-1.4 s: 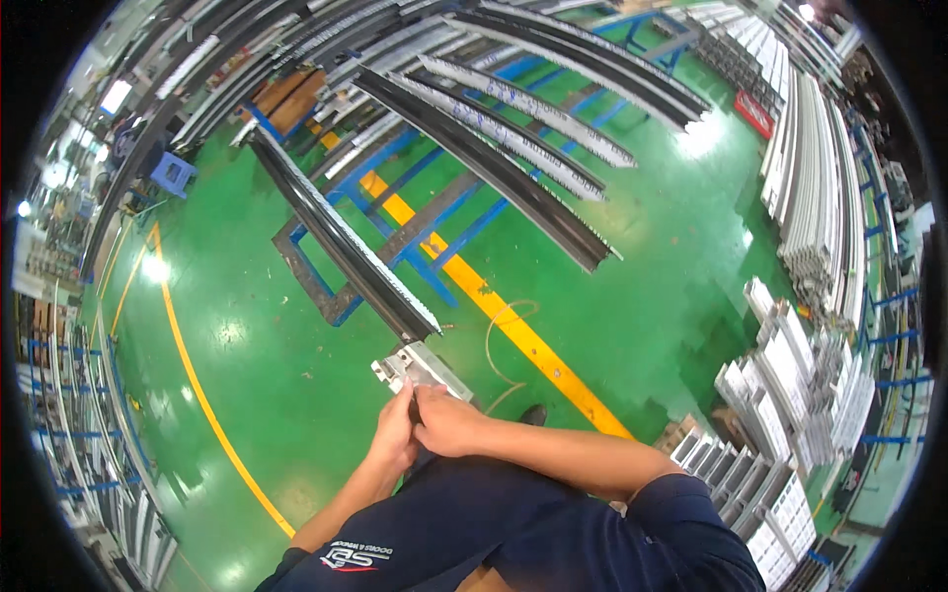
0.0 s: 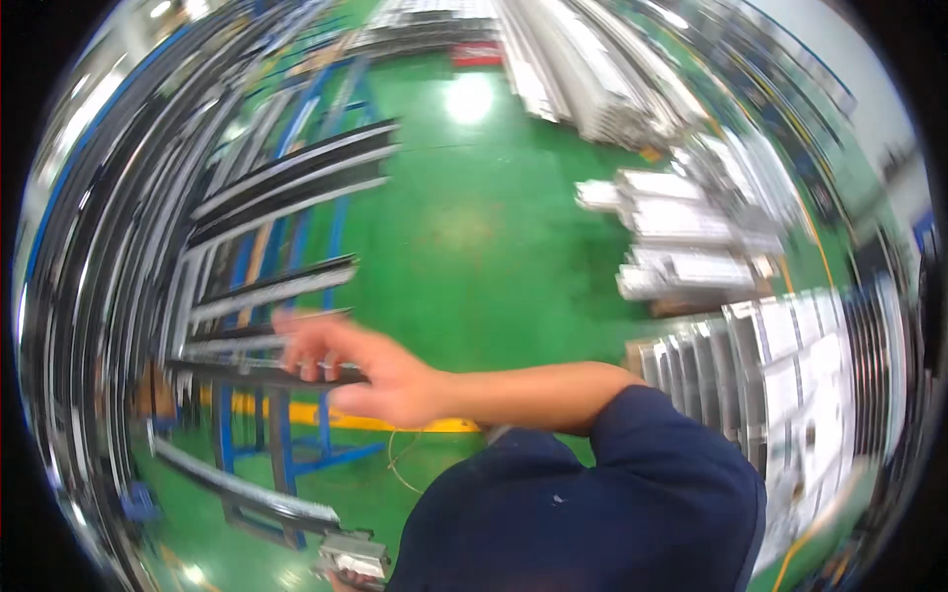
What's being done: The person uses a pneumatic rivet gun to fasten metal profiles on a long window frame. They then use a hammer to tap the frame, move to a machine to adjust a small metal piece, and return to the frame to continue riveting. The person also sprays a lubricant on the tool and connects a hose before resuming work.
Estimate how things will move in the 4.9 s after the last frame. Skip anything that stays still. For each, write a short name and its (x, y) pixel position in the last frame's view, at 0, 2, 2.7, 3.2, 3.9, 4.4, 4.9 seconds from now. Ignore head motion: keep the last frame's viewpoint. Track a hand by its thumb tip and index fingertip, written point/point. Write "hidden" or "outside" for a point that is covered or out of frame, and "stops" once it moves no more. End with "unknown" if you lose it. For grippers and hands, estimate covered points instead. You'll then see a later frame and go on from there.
silver pneumatic tool: (354, 558) (347, 547) (350, 546) (357, 544) (370, 541) (377, 540) (386, 540)
green-handled mallet: hidden (333, 370) (283, 466) (322, 488) (321, 479) (311, 475) (323, 484)
left hand: (326, 555)/(340, 542) (343, 546)/(358, 551) (357, 548)/(375, 551) (364, 545)/(384, 549) (378, 542)/(399, 545) (384, 542)/(403, 543) (393, 543)/(412, 542)
right hand: (377, 390)/(326, 325) (344, 368)/(357, 371) (288, 471)/(305, 466) (311, 484)/(322, 474) (317, 475)/(330, 464) (309, 473)/(324, 466) (319, 481)/(334, 471)

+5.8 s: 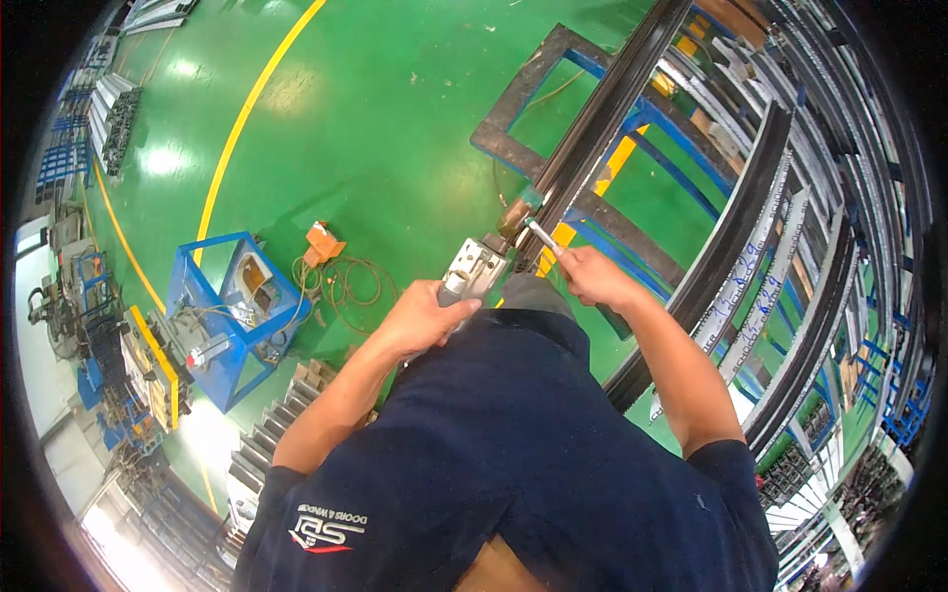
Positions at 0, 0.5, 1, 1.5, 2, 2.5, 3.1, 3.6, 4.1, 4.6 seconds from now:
silver pneumatic tool: (472, 272) (464, 283) (461, 289) (460, 293) (455, 300) (456, 300) (360, 388) (328, 395) (326, 427) (275, 418)
green-handled mallet: (554, 247) (575, 213) (539, 262) (541, 226) (539, 259) (614, 137) (595, 165) (620, 154) (676, 130) (512, 148)
left hand: (476, 304)/(464, 313) (469, 317)/(453, 328) (465, 325)/(451, 333) (461, 332)/(451, 334) (460, 335)/(446, 342) (462, 331)/(448, 335) (358, 400)/(359, 406) (327, 395)/(329, 403) (328, 419)/(332, 426) (271, 410)/(280, 416)
right hand: (560, 243)/(573, 273) (573, 224)/(577, 254) (553, 247)/(566, 277) (540, 232)/(547, 264) (538, 266)/(558, 283) (590, 150)/(608, 154) (567, 181)/(584, 186) (591, 160)/(612, 168) (650, 138)/(669, 134) (499, 141)/(513, 160)

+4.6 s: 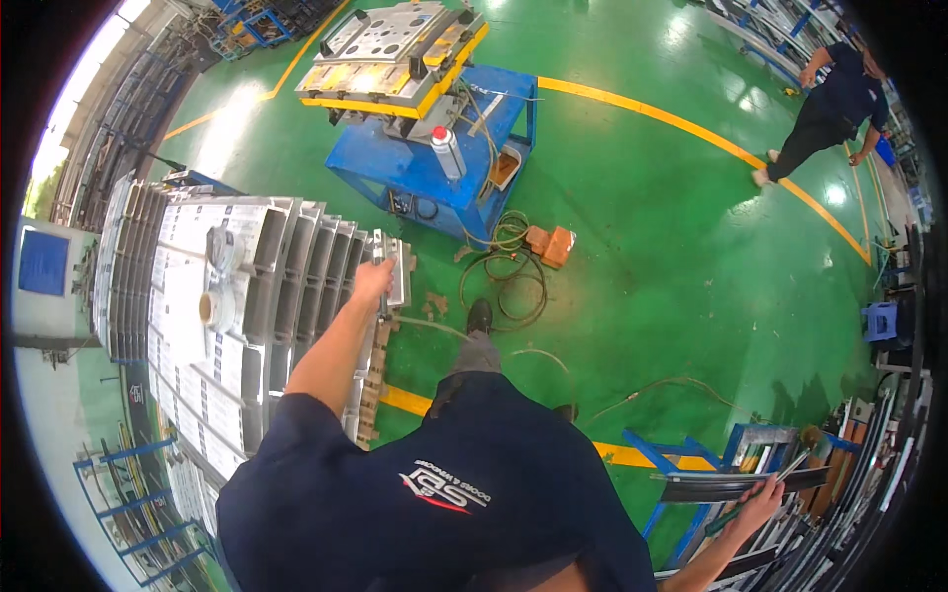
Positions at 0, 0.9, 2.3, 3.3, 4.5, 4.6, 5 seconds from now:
silver pneumatic tool: (390, 272) (392, 173) (389, 158) stops
green-handled mallet: (773, 481) (679, 456) (198, 317) hidden hidden hidden hidden
small metal piece: hidden hidden hidden hidden (618, 433) (591, 425) (560, 475)
left hand: (394, 260)/(390, 275) (427, 188)/(416, 184) (201, 317)/(201, 322) (584, 294)/(594, 292) (689, 459)/(672, 444) (688, 456)/(672, 442) (677, 471)/(659, 456)
right hand: (776, 474)/(766, 482) (675, 458)/(656, 468) (561, 246)/(567, 215) (602, 432)/(595, 438) (610, 439)/(595, 432) (588, 436)/(571, 429) (556, 480)/(554, 470)

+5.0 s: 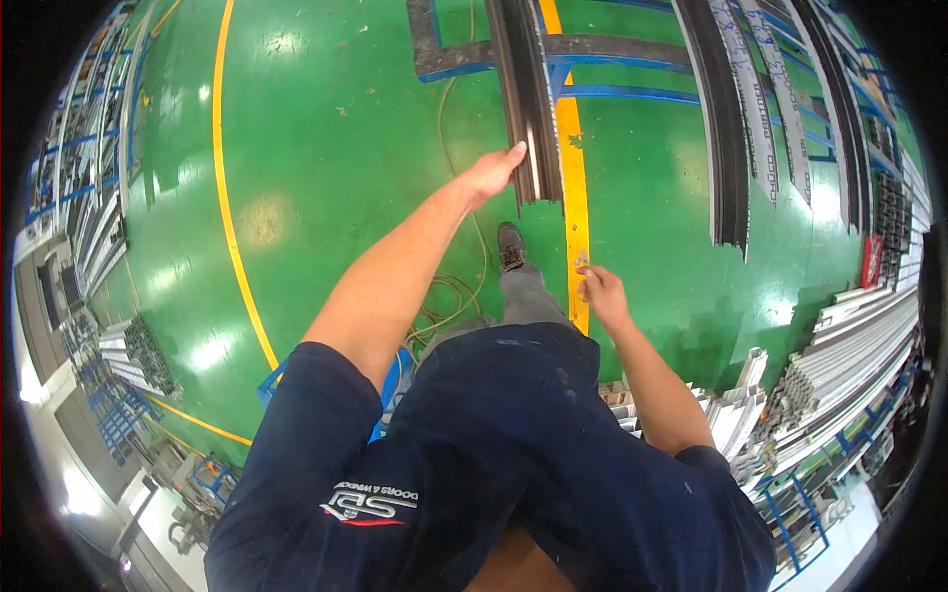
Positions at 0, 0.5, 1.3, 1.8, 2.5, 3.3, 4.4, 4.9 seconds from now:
silver pneumatic tool: (369, 473) (369, 473) (369, 473) (369, 473) (371, 476) (366, 572) (369, 579) (362, 579)
small metal piece: (584, 266) (672, 100) (354, 460) (461, 478) (454, 507) (366, 565) (354, 574) (356, 566)
left hand: (525, 140)/(521, 154) (411, 315)/(414, 312) (402, 469)/(403, 452) (454, 486)/(450, 480) (447, 508)/(447, 502) (367, 569)/(362, 560) (356, 579)/(350, 569) (357, 570)/(351, 562)
right hand: (589, 273)/(580, 275) (661, 122)/(654, 100) (364, 463)/(361, 459) (388, 454)/(388, 441) (371, 436)/(374, 433) (370, 517)/(368, 516) stops

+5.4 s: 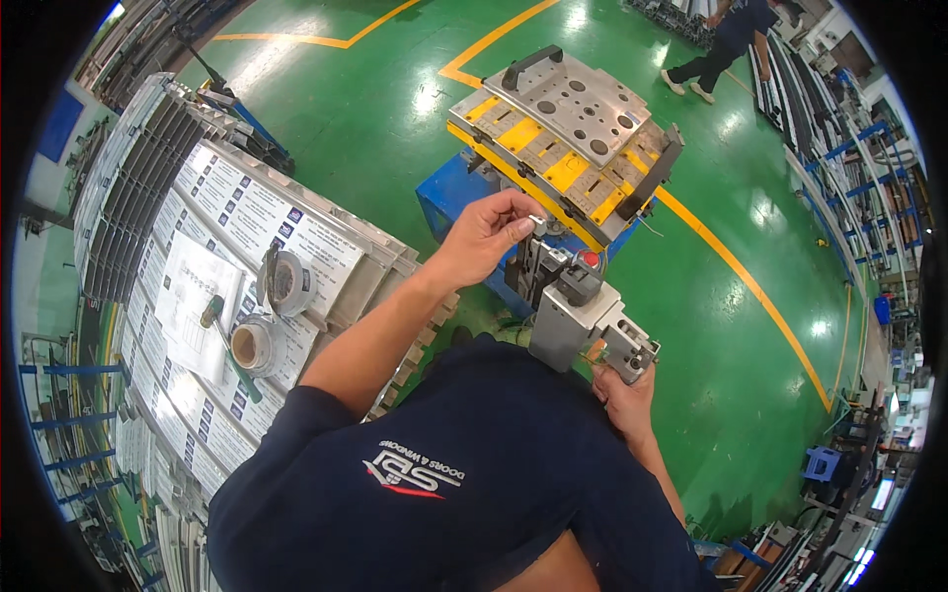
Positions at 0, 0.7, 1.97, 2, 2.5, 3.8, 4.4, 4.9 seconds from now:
silver pneumatic tool: (584, 318) (578, 317) (557, 352) (549, 349) (495, 259) (505, 235) (510, 236) (549, 270)
air hose with metal coupler: hidden hidden (548, 398) (546, 399) (579, 373) (561, 350) (578, 420) (578, 420)
left hand: (533, 224)/(540, 217) (512, 235)/(543, 223) (489, 348)/(510, 339) (486, 341)/(507, 333) (469, 250)/(481, 248) (472, 263)/(469, 264) (471, 274)/(486, 253) (570, 386)/(595, 374)
right hand: (595, 366)/(599, 353) (597, 362)/(597, 357) (549, 412)/(561, 409) (558, 418)/(571, 419) (582, 401)/(588, 413) (559, 359)/(562, 370) (531, 412)/(551, 400) (537, 489)/(544, 491)

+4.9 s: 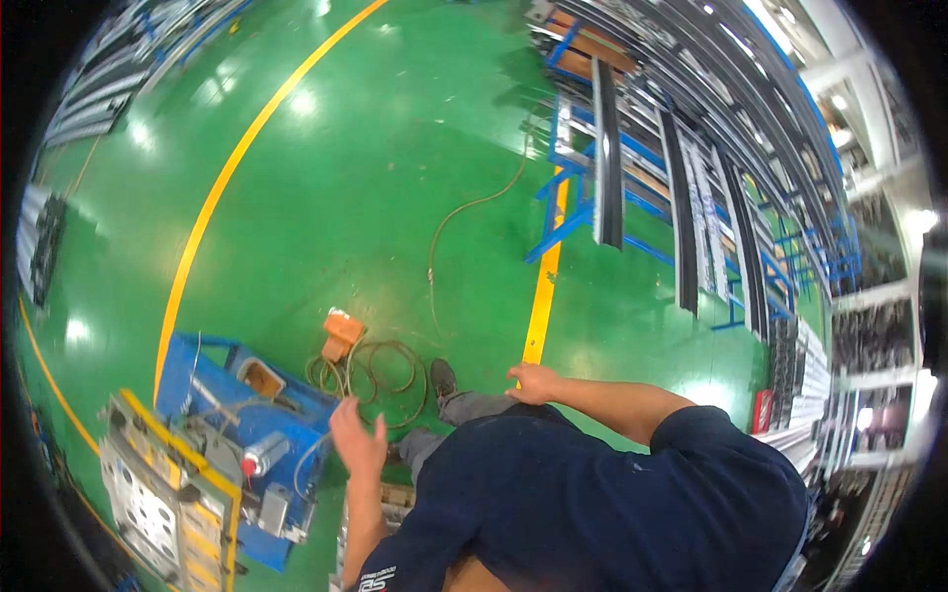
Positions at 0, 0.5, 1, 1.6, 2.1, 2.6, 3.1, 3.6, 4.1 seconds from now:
air hose with metal coupler: (431, 281) (431, 281) (397, 353) (384, 395) (397, 326) (415, 278) (418, 294) (433, 294) (408, 311)
left hand: (378, 423)/(356, 404) (384, 380)/(375, 352) (381, 365)/(363, 342) (373, 404)/(345, 405) (211, 345)/(175, 322) (390, 274)/(377, 284) (433, 278)/(425, 310) (443, 284)/(441, 313) (396, 399)/(382, 383)
right hand: (505, 396)/(508, 378) (561, 400)/(566, 388) (539, 448)/(549, 438) (422, 408)/(424, 384) (439, 344)/(441, 341) (473, 269)/(465, 266) (464, 279)/(447, 270) (470, 283)/(462, 275) (476, 308)/(472, 306)

